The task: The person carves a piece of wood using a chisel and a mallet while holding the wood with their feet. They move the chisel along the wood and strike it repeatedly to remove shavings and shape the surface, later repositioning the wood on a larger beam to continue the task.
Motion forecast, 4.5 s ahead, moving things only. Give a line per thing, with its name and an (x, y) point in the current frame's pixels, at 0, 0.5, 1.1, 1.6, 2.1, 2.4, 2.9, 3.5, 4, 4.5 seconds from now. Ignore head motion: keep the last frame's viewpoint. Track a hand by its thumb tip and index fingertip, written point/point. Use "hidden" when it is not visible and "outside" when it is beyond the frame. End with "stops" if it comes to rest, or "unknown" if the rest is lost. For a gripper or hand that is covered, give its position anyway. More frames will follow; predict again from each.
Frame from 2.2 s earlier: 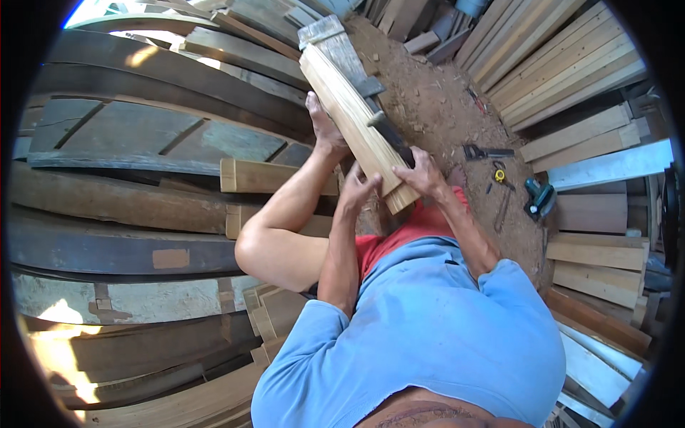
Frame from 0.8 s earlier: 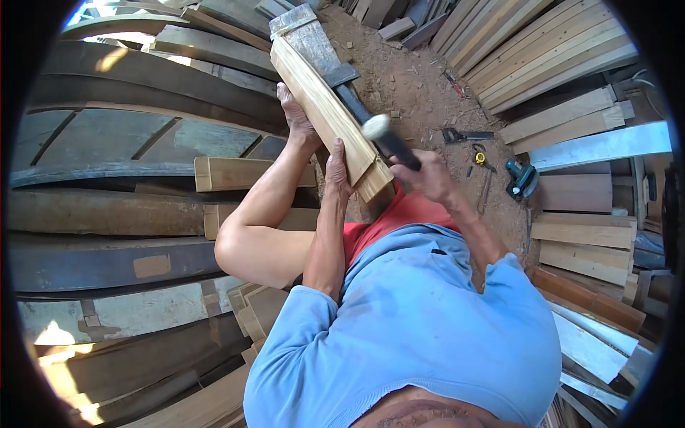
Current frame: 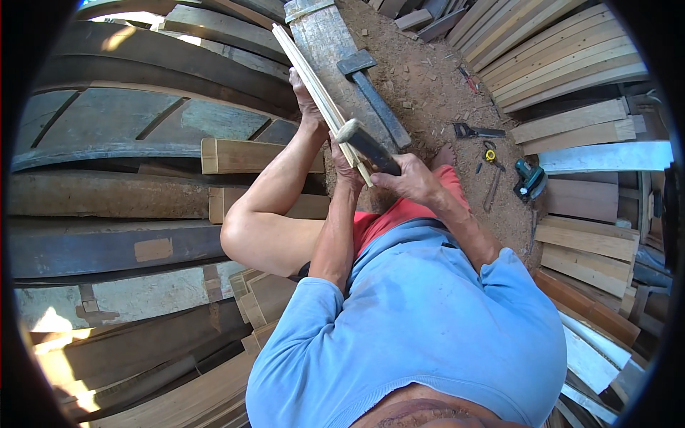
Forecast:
light wooden board with tenon: (323, 103) (321, 101) (326, 94) (333, 84) (327, 77) stops
dark-handled chisel: (375, 153) (368, 155) (373, 148) (381, 152) (421, 139) (455, 153) (420, 177) (401, 191) (395, 197) (409, 195)
left hand: (327, 134)/(357, 129) (339, 128)/(356, 125) (354, 126)/(351, 120) (367, 140)/(353, 123) (351, 114)/(334, 98) (353, 112)/(343, 104) (349, 123)/(348, 117) (348, 120)/(349, 110) (343, 123)/(357, 124) (350, 121)/(351, 115)
right hand: (374, 180)/(375, 172) (370, 182)/(373, 181) (370, 174)/(373, 177) (383, 175)/(383, 178) (423, 147)/(423, 133) (443, 162)/(436, 145) (412, 168)/(405, 141) (397, 189)/(386, 163) (389, 189)/(379, 164) (401, 186)/(390, 163)

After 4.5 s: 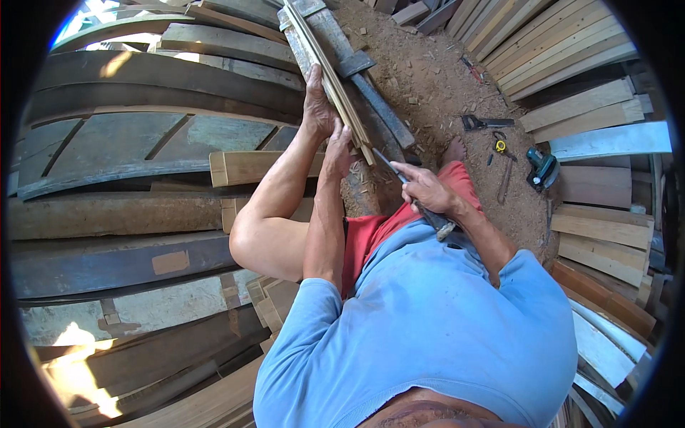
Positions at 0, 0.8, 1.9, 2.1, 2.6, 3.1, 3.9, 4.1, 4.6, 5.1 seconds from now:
light wooden board with tenon: (330, 81) (327, 94) (326, 88) (326, 88) (326, 88) (332, 91) (350, 95) stops
dark-handled chisel: (415, 195) (435, 147) (352, 160) (397, 163) (444, 181) (469, 199) (485, 184) (482, 161) (453, 141) (435, 182)
dark block-headed mallet: (365, 87) (365, 87) (397, 80) (438, 115) (433, 146) (471, 176) (490, 157) (501, 135) (465, 120) (441, 154)
left hand: (351, 123)/(353, 117) (353, 150)/(331, 140) (318, 156)/(324, 133) (367, 154)/(376, 133) (371, 150)/(370, 118) (352, 137)/(355, 141) (186, 218)/(184, 211) (212, 221)/(211, 214) (310, 143)/(326, 109) (348, 126)/(389, 93)
right hand: (406, 186)/(394, 163) (431, 140)/(425, 125) (419, 132)/(423, 131) (425, 136)/(424, 131) (428, 169)/(423, 160) (463, 187)/(461, 183) (480, 166)/(475, 160) (476, 135)/(467, 123) (449, 120)/(443, 121) (431, 158)/(431, 160)

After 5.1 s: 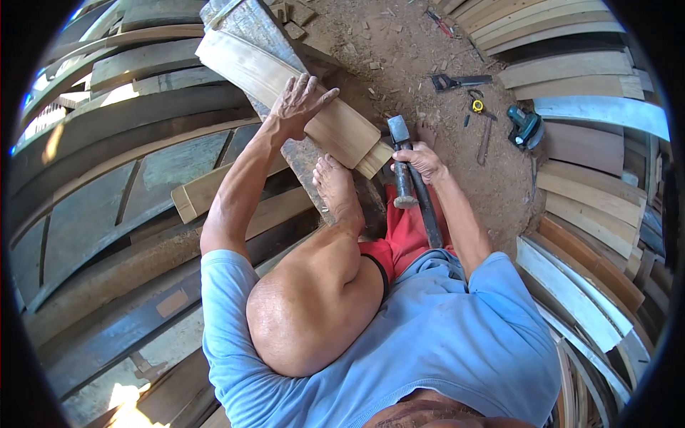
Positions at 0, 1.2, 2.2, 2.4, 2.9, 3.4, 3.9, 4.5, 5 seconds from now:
light wooden board with tenon: (294, 100) (298, 69) (303, 123) (291, 144) (287, 150) (289, 147) stops
dark-handled chisel: (402, 180) (414, 128) (409, 149) (406, 186) (433, 157) (432, 141) (389, 104) (380, 103) (387, 111)
dark block-headed mallet: (406, 151) (427, 113) (416, 120) (400, 155) (441, 128) (443, 112) (412, 111) (473, 54) (473, 53)
left hand: (300, 133)/(339, 88) (307, 80)/(303, 67) (307, 133)/(318, 101) (299, 151)/(315, 124) (292, 180)/(312, 135) (299, 178)/(322, 136) (406, 110)/(411, 97) (402, 91)/(395, 91) (416, 96)/(404, 96)
right hand: (396, 155)/(397, 155) (413, 106)/(408, 110) (402, 126)/(406, 125) (395, 164)/(401, 162) (428, 126)/(426, 132) (429, 108)/(423, 116) (402, 104)/(396, 113) (454, 57)/(450, 55) (453, 58)/(449, 56)

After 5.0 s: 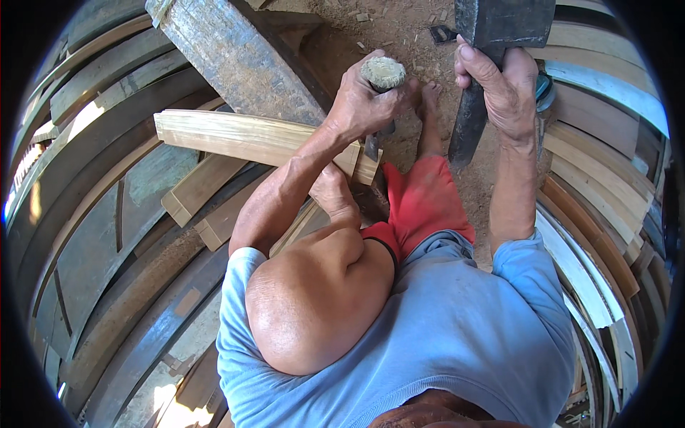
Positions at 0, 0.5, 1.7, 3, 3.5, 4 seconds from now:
dark-handled chisel: (377, 105) (375, 106) (373, 120) (380, 107) (382, 100) (375, 99)
dark block-headed mallet: (493, 43) (512, 47) (438, 67) (441, 51) (455, 38) (464, 50)
left hand: (412, 84)/(398, 85) (408, 89)/(393, 91) (399, 96)/(391, 93) (413, 83)/(402, 79) (412, 82)/(401, 79) (406, 81)/(393, 81)
right hand: (465, 49)/(458, 40) (480, 51)/(474, 43) (434, 91)/(436, 76) (443, 72)/(448, 58) stops

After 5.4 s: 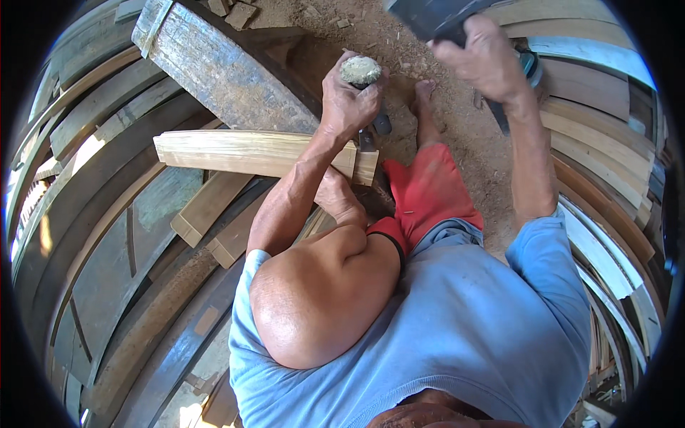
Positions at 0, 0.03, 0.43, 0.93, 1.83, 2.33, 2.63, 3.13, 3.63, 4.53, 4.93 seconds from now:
dark-handled chisel: (362, 102) (363, 102) (374, 110) (372, 114) (370, 123) (369, 136) (365, 122) (376, 129) (368, 128) (373, 138) (371, 129)
dark block-headed mallet: (453, 21) (440, 23) (415, 54) (454, 30) (463, 34) (413, 86) (446, 45) (465, 48) (422, 66) (420, 86) (454, 47)
left hand: (385, 73)/(376, 74) (389, 75)/(379, 73) (401, 90)/(393, 82) (398, 94)/(388, 88) (396, 102)/(384, 98) (395, 116)/(386, 108) (391, 101)/(380, 96) (401, 114)/(393, 106) (394, 112)/(384, 98) (396, 123)/(387, 110) (399, 107)/(386, 104)
right hand: (432, 45)/(433, 36) (429, 53)/(430, 43) (424, 68)/(422, 56) (434, 60)/(432, 51) (432, 64)/(429, 53) (420, 100)/(414, 85) (431, 71)/(427, 59) (434, 86)/(425, 71) (425, 97)/(427, 87) (429, 104)/(434, 91) (435, 77)/(433, 60)

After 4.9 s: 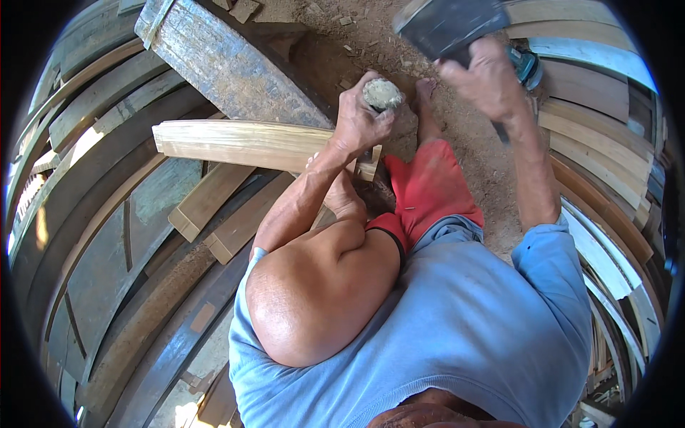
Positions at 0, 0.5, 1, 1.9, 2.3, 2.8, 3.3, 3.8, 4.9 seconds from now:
light wooden board with tenon: (265, 146) (265, 146) (265, 146) (261, 126) (258, 118) (272, 134) (267, 151) (267, 152) (274, 156)
dark-handled chisel: (375, 121) (375, 136) (343, 103) (440, 129) (429, 165) (432, 163) (425, 100) (385, 64) (368, 98)
dark block-headed mallet: (459, 41) (419, 91) (392, 101) (473, 133) (450, 158) (452, 156) (461, 109) (430, 73) (496, 70)
left hand: (403, 100)/(390, 96) (392, 119)/(387, 112) (370, 102)/(348, 74) (267, 136)/(292, 101) (266, 122)/(287, 97) (296, 128)/(300, 96) (296, 156)/(304, 120) (296, 169)/(312, 131) (397, 73)/(387, 79)
right hand: (440, 69)/(437, 53) (428, 114)/(431, 101) (383, 122)/(378, 111) (453, 146)/(455, 138) (437, 171)/(439, 172) (438, 166)/(438, 162) (439, 119)/(440, 117) (408, 88)/(406, 85) (462, 81)/(463, 77)

